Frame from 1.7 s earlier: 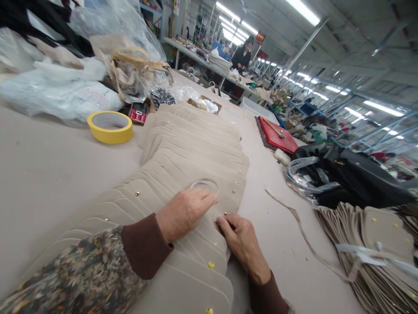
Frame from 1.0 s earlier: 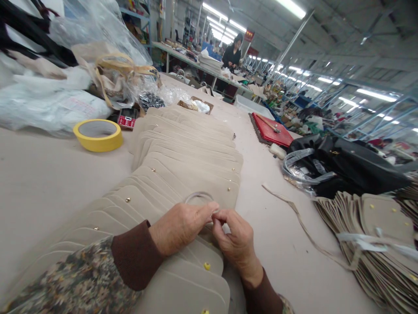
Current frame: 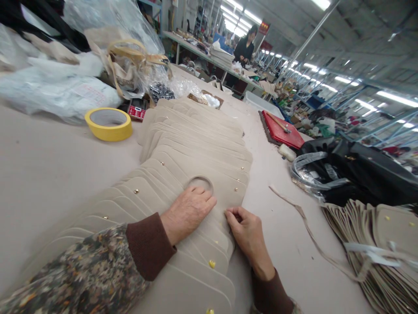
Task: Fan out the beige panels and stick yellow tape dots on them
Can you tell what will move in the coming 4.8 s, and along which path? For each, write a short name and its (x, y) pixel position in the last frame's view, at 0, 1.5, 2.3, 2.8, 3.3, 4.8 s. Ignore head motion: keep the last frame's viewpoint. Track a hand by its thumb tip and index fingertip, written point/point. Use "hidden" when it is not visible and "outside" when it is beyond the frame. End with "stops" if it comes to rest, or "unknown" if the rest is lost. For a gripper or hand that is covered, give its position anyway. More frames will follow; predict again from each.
thin translucent tape roll: (199, 186) (204, 192) (209, 196) (197, 185) (196, 185) (214, 191)
left hand: (209, 207)/(208, 210) (216, 211)/(229, 196) (220, 214)/(215, 223) (208, 204)/(207, 208) (207, 204)/(207, 208) (223, 211)/(229, 209)
right hand: (229, 212)/(226, 215) (230, 214)/(227, 206) (226, 210)/(225, 214) (232, 206)/(230, 209) (228, 208)/(229, 207) (233, 213)/(226, 217)

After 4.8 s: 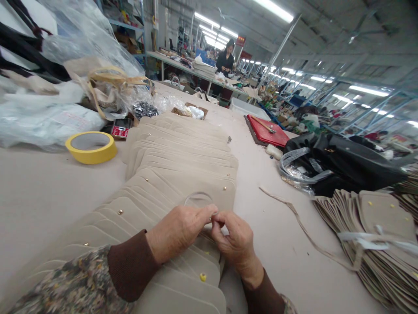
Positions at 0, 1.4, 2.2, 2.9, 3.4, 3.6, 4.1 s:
thin translucent tape roll: (199, 201) (194, 195) (200, 193) (202, 197) (195, 191) (197, 193) (196, 195)
left hand: (209, 220)/(215, 217) (203, 216)/(203, 219) (207, 212)/(208, 217) (211, 213)/(212, 219) (207, 209)/(205, 214) (207, 213)/(205, 217) (206, 214)/(205, 218)
right hand: (220, 221)/(212, 226) (227, 210)/(230, 211) (219, 226)/(222, 241) (224, 219)/(216, 223) (226, 207)/(225, 211) (223, 208)/(221, 214) (220, 207)/(220, 206)

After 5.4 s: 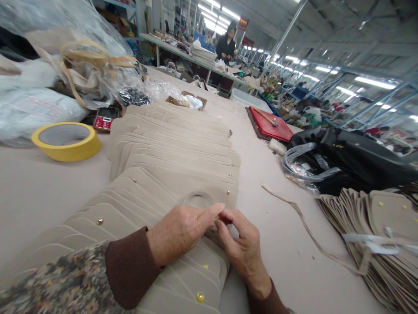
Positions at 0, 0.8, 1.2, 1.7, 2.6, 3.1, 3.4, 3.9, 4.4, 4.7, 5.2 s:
thin translucent tape roll: (199, 202) (202, 206) (195, 196) (196, 197) (198, 197) (200, 204) (198, 201) (194, 193) (193, 196) stops
left hand: (212, 225)/(223, 209) (216, 227)/(211, 238) (203, 219)/(202, 224) (201, 220)/(203, 225) (205, 218)/(208, 224) (212, 226)/(222, 211) (209, 219)/(207, 229) (203, 214)/(203, 219) (203, 217)/(203, 222) (201, 216)/(202, 221) (201, 214)/(202, 221)
right hand: (221, 224)/(217, 216) (227, 216)/(228, 222) (223, 219)/(224, 225) (224, 217)/(226, 215) (225, 221)/(225, 239) (221, 224)/(214, 227) (222, 225)/(216, 228) (228, 211)/(227, 215) (222, 215)/(221, 222) (226, 216)/(228, 217) (223, 215)/(221, 220)

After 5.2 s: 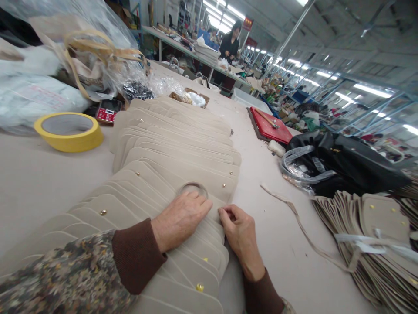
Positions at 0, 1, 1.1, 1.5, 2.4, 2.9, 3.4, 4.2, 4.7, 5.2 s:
left hand: (202, 210)/(203, 217) (209, 216)/(208, 222) (208, 213)/(206, 223) (207, 203)/(204, 210) (197, 208)/(200, 216) (196, 209)/(199, 217) (209, 210)/(215, 213) (209, 213)/(205, 221) (202, 208)/(202, 213) (202, 211)/(203, 215)
right hand: (223, 212)/(220, 216) (222, 219)/(214, 222) (220, 218)/(215, 219) (227, 204)/(225, 208) (216, 217)/(214, 223) (219, 221)/(215, 222) (215, 218)/(219, 238) (222, 219)/(215, 221) (226, 204)/(224, 208) (219, 212)/(217, 218)

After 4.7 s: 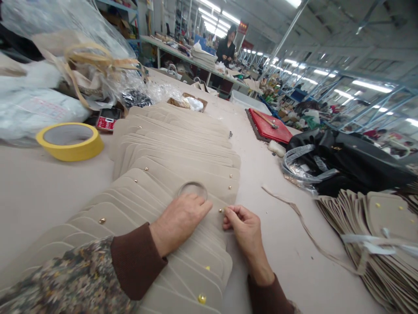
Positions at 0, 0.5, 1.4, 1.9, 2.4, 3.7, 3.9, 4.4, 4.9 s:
thin translucent tape roll: (192, 192) (193, 194) (200, 193) (198, 203) (199, 200) (193, 192) (194, 194) (197, 200) (200, 202)
left hand: (202, 212)/(202, 217) (202, 216)/(203, 220) (207, 215)/(208, 219) (212, 222)/(221, 208) (212, 216)/(209, 227) (204, 212)/(203, 216) (205, 213)/(203, 220) (210, 219)/(222, 208) (212, 223)/(215, 221)
right hand: (226, 207)/(225, 212) (219, 216)/(218, 222) (217, 220)/(216, 230) (221, 223)/(215, 219) (220, 219)/(217, 222) (224, 222)/(222, 226) (224, 216)/(221, 221) (224, 221)/(222, 232) (222, 223)/(216, 226)

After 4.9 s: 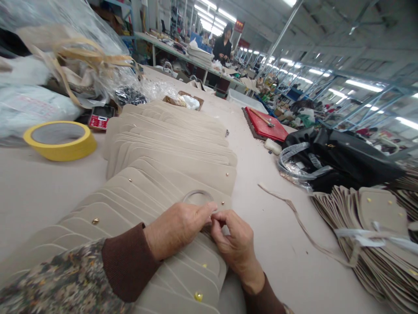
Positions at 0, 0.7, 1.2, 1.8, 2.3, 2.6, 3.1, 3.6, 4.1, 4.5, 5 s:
thin translucent tape roll: (197, 200) (191, 188) (191, 190) (190, 191) (194, 198) (197, 198) (200, 198) (189, 184) (189, 188) stops
left hand: (209, 220)/(212, 218) (204, 209)/(202, 214) (200, 210)/(201, 215) (201, 210)/(200, 215) (207, 215)/(221, 201) (209, 217)/(218, 203) (212, 211)/(208, 219) (200, 203)/(199, 209) (201, 206)/(200, 211) stops
right hand: (219, 220)/(213, 224) (229, 204)/(227, 208) (220, 208)/(220, 215) (221, 210)/(219, 214) (222, 215)/(218, 214) (218, 217)/(211, 218) (224, 205)/(223, 211) (224, 208)/(224, 212) (219, 212)/(218, 217) (224, 211)/(225, 212) (218, 211)/(217, 217)

